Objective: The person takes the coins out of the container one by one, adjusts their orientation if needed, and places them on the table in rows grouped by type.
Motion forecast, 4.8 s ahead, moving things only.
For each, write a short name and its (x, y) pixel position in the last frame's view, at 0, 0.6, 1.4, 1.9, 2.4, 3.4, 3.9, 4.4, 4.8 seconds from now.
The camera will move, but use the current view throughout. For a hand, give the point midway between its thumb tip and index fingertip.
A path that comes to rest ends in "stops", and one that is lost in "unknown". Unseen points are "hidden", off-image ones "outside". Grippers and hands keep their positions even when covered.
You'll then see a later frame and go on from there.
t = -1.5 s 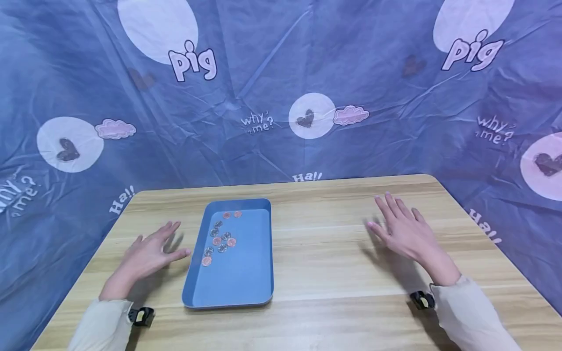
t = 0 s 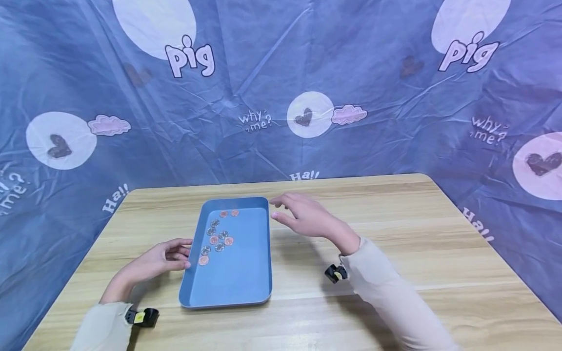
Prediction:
copper coin: (228, 241) (228, 241) (228, 241) (227, 242) (226, 244) (228, 246) (230, 234) (233, 218) (259, 202)
right hand: (275, 210) (240, 226) (230, 241) (229, 243) (229, 245) (230, 250) (233, 237) (236, 219) (262, 203)

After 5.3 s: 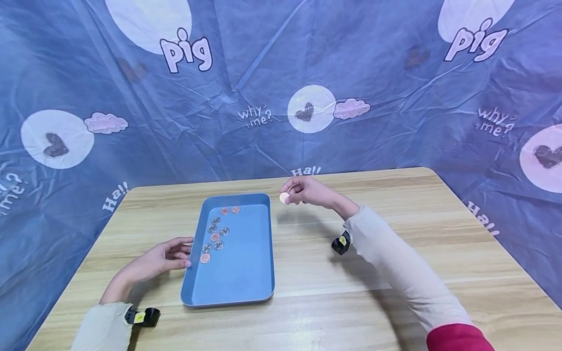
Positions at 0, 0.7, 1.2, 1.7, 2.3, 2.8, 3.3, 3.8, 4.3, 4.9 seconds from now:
copper coin: (284, 198) (297, 209) (298, 215) stops
right hand: (288, 199) (303, 210) (304, 218) (302, 219) (300, 219) (300, 214) (287, 203) (256, 203) (234, 202) (223, 214)

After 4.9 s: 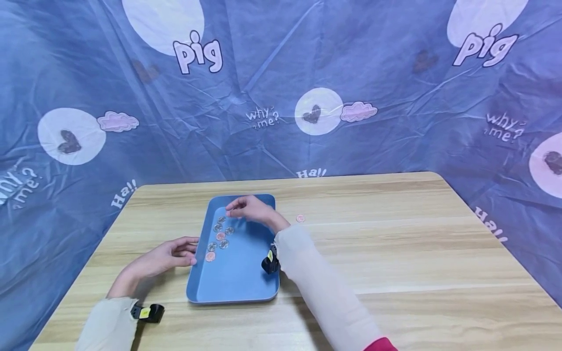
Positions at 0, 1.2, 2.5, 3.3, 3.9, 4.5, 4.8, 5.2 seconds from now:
right hand: (229, 213) (232, 232) (235, 238) stops

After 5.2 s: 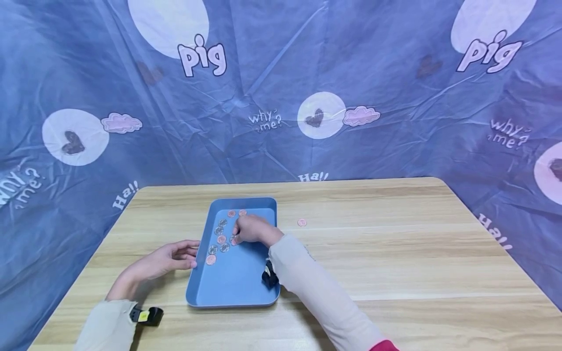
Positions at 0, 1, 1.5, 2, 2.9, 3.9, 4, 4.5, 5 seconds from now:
silver coin: (234, 241) (233, 240) (235, 238) (233, 226) (271, 219) (302, 240) stops
right hand: (236, 243) (235, 244) (237, 240) (237, 228) (275, 221) (309, 244) stops

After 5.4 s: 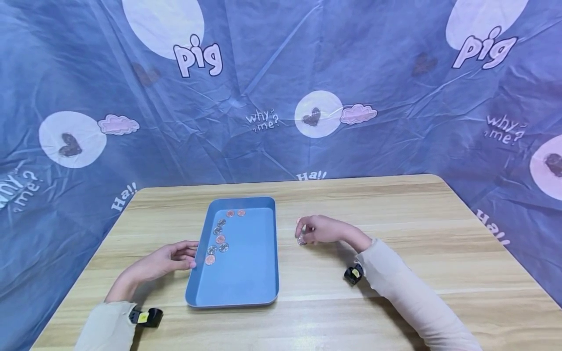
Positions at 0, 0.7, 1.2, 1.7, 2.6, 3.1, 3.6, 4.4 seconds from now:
right hand: (305, 241) (279, 218) (243, 221) (222, 229) (223, 248) (224, 252) stops

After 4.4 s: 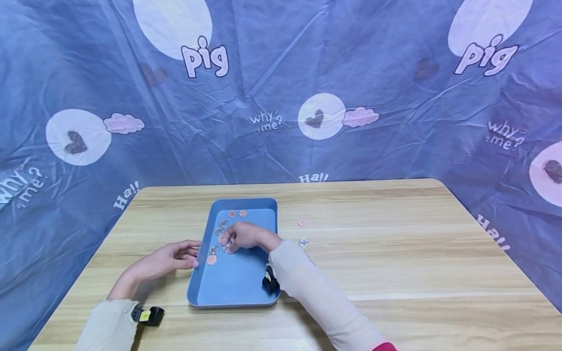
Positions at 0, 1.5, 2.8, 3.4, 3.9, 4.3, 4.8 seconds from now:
silver coin: (227, 250) (223, 251) (276, 216) (305, 225) (317, 240) stops
right hand: (230, 252) (225, 252) (278, 216) (310, 227) (323, 242) stops

